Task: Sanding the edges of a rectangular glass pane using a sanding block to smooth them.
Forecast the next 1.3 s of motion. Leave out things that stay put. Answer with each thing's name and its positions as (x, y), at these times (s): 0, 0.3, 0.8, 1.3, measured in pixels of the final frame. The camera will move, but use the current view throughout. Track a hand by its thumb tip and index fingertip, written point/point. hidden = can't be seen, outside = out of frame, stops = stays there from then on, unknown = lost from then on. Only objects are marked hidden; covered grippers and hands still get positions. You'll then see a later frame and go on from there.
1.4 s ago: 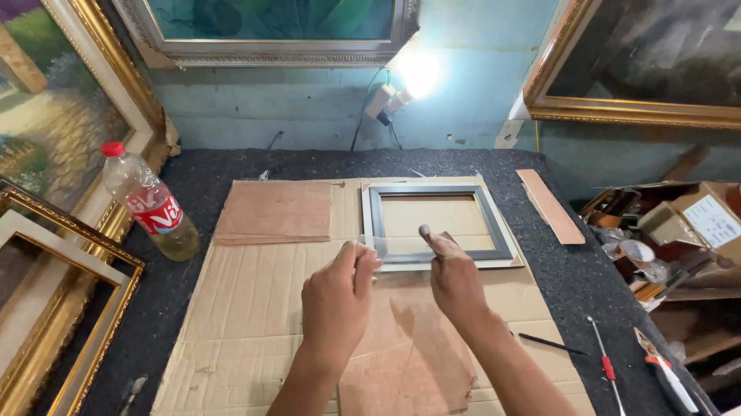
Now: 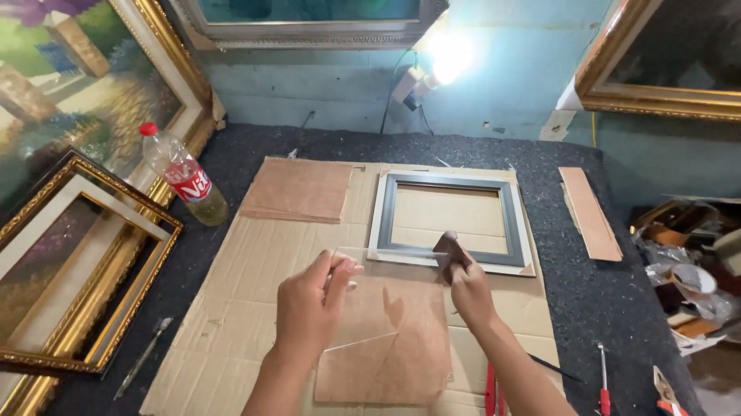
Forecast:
clear rectangular glass pane: (379, 296) (375, 294) (344, 297) (340, 282)
dark brown sanding block: (446, 253) (444, 247) (349, 229) (357, 225)
left hand: (346, 262)/(351, 276) (339, 265)/(344, 279) (332, 255)/(337, 262) (322, 244)/(328, 253)
right hand: (456, 259)/(434, 248) (453, 267)/(439, 240) (360, 271)/(334, 223) (360, 262)/(339, 217)

